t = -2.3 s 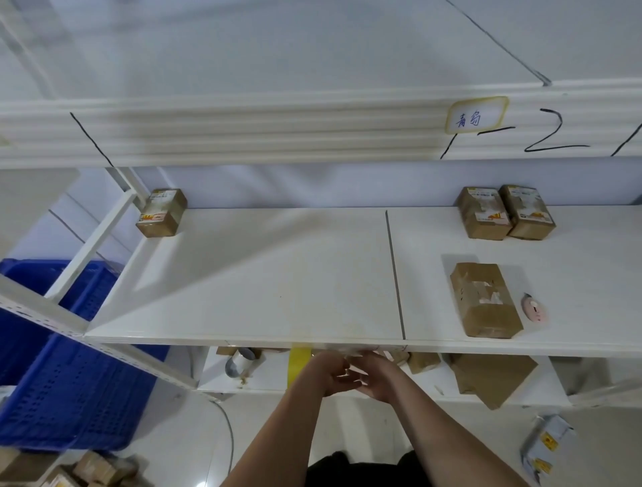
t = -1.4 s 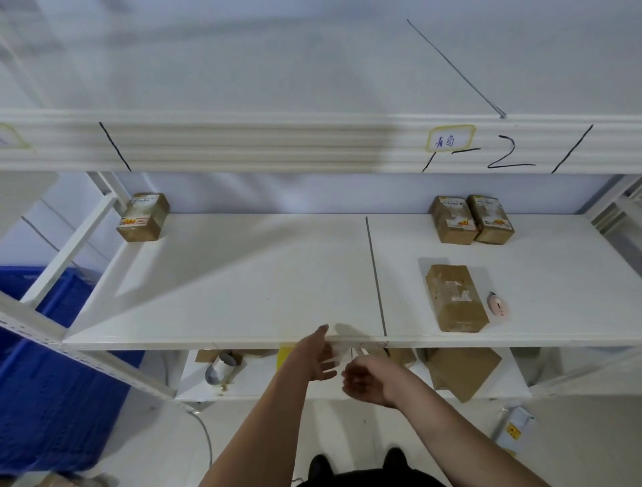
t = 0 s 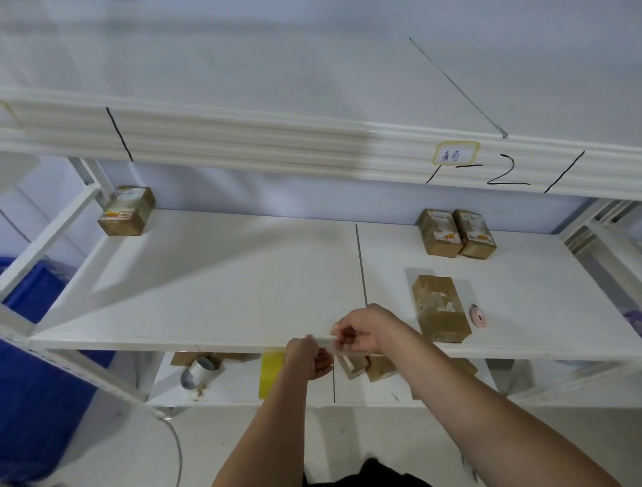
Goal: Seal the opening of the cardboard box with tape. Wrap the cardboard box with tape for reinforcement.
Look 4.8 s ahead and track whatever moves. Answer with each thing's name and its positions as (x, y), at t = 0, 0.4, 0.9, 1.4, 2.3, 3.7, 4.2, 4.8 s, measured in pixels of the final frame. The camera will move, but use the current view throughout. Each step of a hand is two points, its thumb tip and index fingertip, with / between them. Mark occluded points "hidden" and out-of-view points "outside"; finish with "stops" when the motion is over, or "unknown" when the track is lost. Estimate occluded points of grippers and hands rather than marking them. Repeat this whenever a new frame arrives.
strip of clear tape: (324, 339) (375, 309) (435, 311) (467, 289) (449, 301) (438, 308) stops
left hand: (313, 339)/(328, 351) (332, 282)/(371, 304) (414, 308)/(411, 307) (443, 285)/(441, 285) (427, 295)/(421, 298) (417, 303)/(405, 310) (419, 303)/(418, 311) (409, 310)/(412, 310)
right hand: (337, 333)/(335, 329) (380, 299)/(382, 300) (456, 311)/(452, 313) (491, 300)/(485, 295) (477, 299)/(476, 300) (464, 306)/(464, 304) (457, 311)/(460, 311) (457, 309)/(459, 310)

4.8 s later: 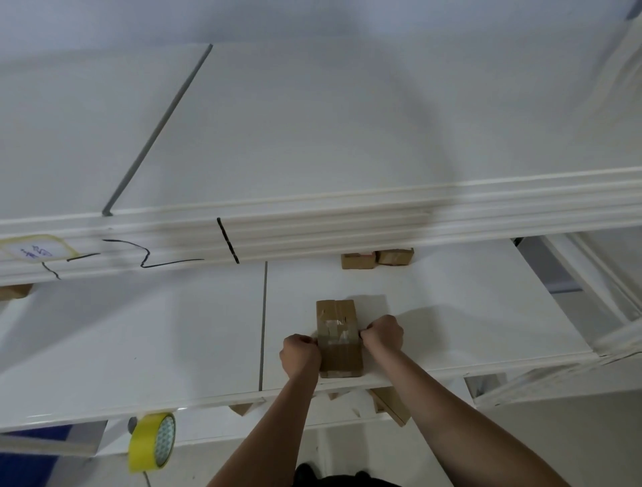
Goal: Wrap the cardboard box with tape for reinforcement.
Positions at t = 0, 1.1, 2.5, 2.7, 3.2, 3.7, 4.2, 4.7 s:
brown cardboard box: (339, 338) (339, 339) (331, 313) (332, 316) (331, 314) (335, 298) (332, 300) (328, 309)
left hand: (306, 344)/(312, 342) (322, 331)/(319, 338) (308, 284)/(323, 297) (312, 274)/(324, 296) (313, 273)/(325, 301) (327, 294)/(332, 305) (320, 294)/(332, 301) (325, 322)/(331, 317)
right hand: (361, 334)/(364, 336) (349, 333)/(355, 338) (347, 285)/(346, 293) (349, 288)/(347, 297) (342, 274)/(336, 278) (344, 264)/(360, 264) (343, 287)/(342, 282) (329, 305)/(335, 284)

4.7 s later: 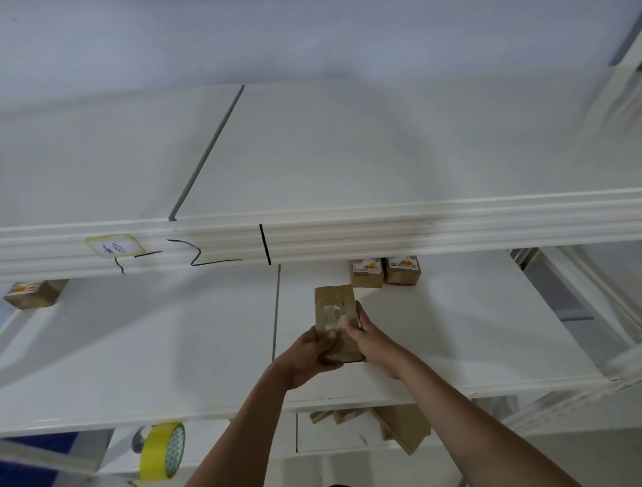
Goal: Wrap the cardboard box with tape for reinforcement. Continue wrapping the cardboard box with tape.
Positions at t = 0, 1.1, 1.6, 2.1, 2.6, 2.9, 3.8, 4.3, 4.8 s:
brown cardboard box: (338, 322) (341, 321) (342, 326) (348, 333) (340, 342) (336, 358) stops
left hand: (336, 335)/(340, 331) (337, 301)/(341, 310) (332, 292)/(335, 317) (326, 312)/(316, 309) (331, 332)/(325, 327) (318, 353)/(317, 353) (191, 373)/(203, 369) (146, 426)/(140, 430) (155, 430)/(160, 432)
right hand: (339, 318)/(346, 299) (355, 296)/(352, 304) (349, 291)/(355, 306) (338, 314)/(361, 314) (348, 333)/(354, 332) (348, 353)/(350, 349) (221, 364)/(236, 340) (173, 416)/(185, 419) (142, 424)/(159, 427)

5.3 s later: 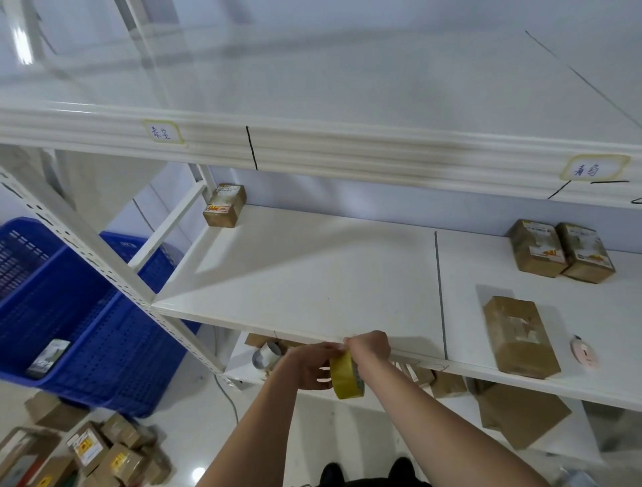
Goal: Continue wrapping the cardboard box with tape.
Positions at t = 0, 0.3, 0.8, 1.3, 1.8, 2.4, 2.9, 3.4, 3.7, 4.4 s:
yellow tape roll: (346, 375) (343, 364) (357, 339) (455, 325) (466, 324) (461, 330) (457, 334) (452, 335) (453, 335) (457, 336)
left hand: (347, 351)/(347, 352) (342, 343)/(344, 342) (371, 322)/(379, 321) (464, 314)/(456, 320) (501, 309)/(478, 312) (499, 313)/(470, 318) (495, 318)/(472, 320) (490, 318)/(465, 316) (491, 318)/(466, 314) (495, 323)/(472, 318)
right hand: (344, 343)/(352, 345) (339, 330)/(336, 332) (381, 304)/(381, 308) (497, 302)/(498, 303) (556, 298)/(559, 302) (562, 322)/(560, 321) (550, 326)/(555, 328) (547, 334)/(550, 335) (543, 336)/(544, 338) (510, 317)/(538, 308)

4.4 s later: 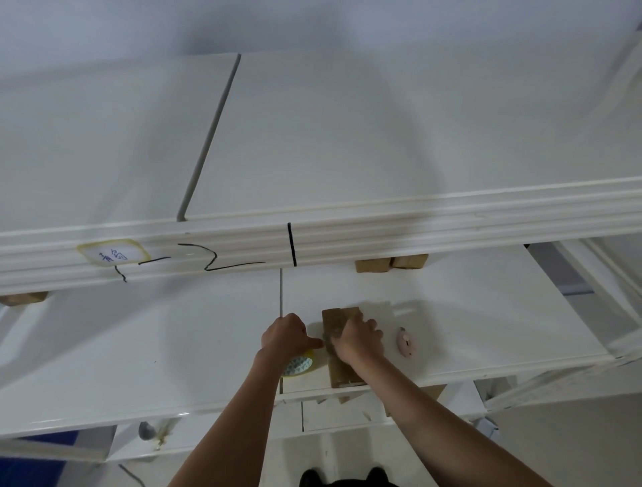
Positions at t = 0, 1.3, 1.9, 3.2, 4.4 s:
brown cardboard box: (344, 347) (353, 337) (347, 320) (346, 324) (357, 320)
yellow tape roll: (296, 362) (285, 344) (301, 331) (292, 331) (305, 329)
left hand: (323, 339)/(304, 339) (310, 326)/(297, 327) (325, 310)/(312, 312) (318, 316)/(302, 316) (311, 310)/(305, 318)
right hand: (330, 332)/(359, 313) (330, 321)/(362, 313) (348, 305)/(344, 311) (348, 320)/(345, 317) (345, 318)/(347, 309)

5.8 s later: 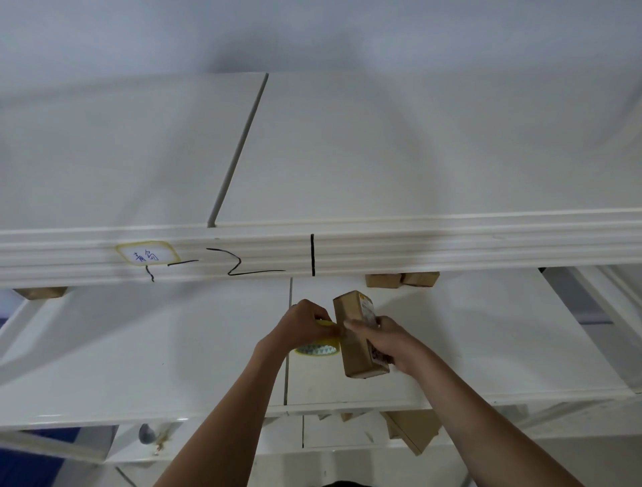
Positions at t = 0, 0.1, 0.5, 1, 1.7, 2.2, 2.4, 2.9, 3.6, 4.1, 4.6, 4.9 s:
brown cardboard box: (360, 334) (360, 336) (361, 335) (355, 327) (354, 328) (361, 328) (360, 323) (358, 321) (353, 324) (357, 329) (352, 323) (356, 323)
yellow tape roll: (318, 340) (319, 342) (313, 338) (306, 345) (311, 338) (294, 337) (297, 340) (313, 334) (312, 335) (312, 334) (302, 340) (312, 334)
left hand: (339, 328)/(332, 329) (340, 328)/(332, 331) (324, 320)/(316, 328) (331, 323)/(313, 333) (335, 319)/(320, 325) (316, 321)/(305, 326) (319, 323)/(305, 327) (330, 312)/(320, 322) (330, 319)/(319, 324) (322, 317)/(317, 320) (329, 321)/(316, 327) (341, 314)/(323, 320)
right hand: (342, 318)/(358, 327) (342, 327)/(359, 332) (349, 325)/(355, 334) (348, 315)/(342, 323) (340, 325)/(345, 319) (354, 322)/(356, 324) (356, 317)/(354, 316) (362, 298)/(345, 308) (329, 322)/(356, 318) (345, 325)/(359, 324) (351, 317)/(349, 317) (360, 312)/(348, 316)

